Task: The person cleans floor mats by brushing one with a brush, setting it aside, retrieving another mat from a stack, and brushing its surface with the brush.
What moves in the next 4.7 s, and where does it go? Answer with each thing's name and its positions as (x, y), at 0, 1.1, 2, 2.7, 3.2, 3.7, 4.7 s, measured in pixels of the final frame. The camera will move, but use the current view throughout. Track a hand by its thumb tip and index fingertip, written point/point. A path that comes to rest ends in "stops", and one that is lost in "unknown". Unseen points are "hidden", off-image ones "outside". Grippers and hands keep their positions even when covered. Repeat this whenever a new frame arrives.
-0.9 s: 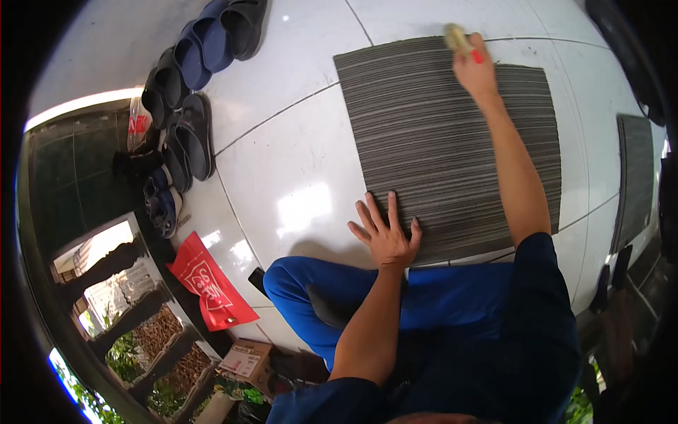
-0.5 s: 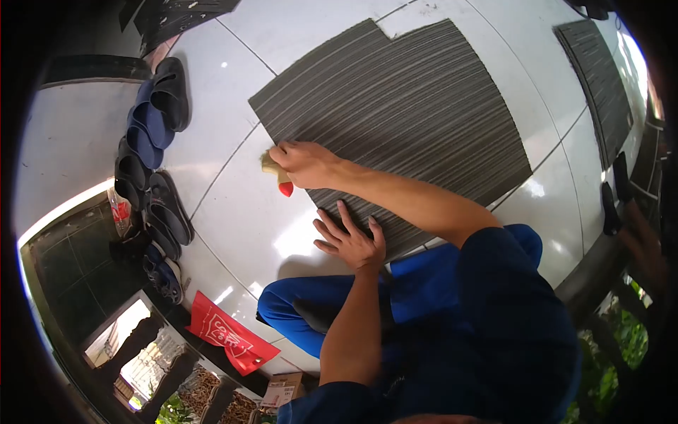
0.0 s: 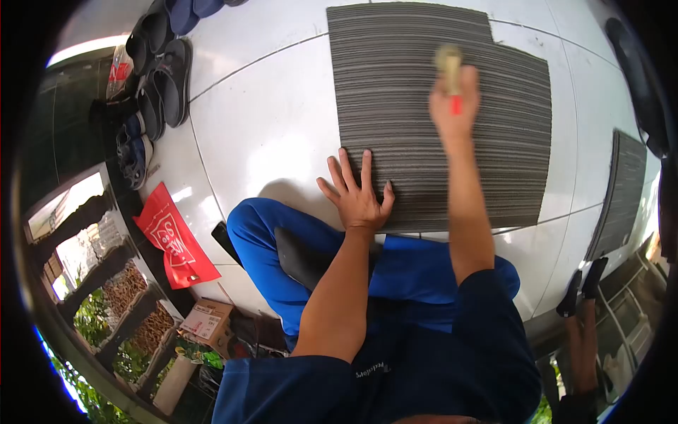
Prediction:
wooden brush with red-tipped handle: (451, 76) (530, 133) (523, 168) (521, 180) (501, 196) (348, 239) (536, 266)
left hand: (389, 185)/(368, 152) (389, 185)/(369, 153) (369, 183)/(345, 161) (321, 168)/(340, 154) (313, 167)/(341, 154) (322, 165)/(342, 153) (380, 190)/(354, 167)
right hand: (444, 83)/(451, 80) (517, 134)/(523, 133) (510, 169)/(533, 159) (511, 187)/(529, 180) (496, 204)/(503, 197) (360, 237)/(365, 222) (533, 247)/(524, 246)

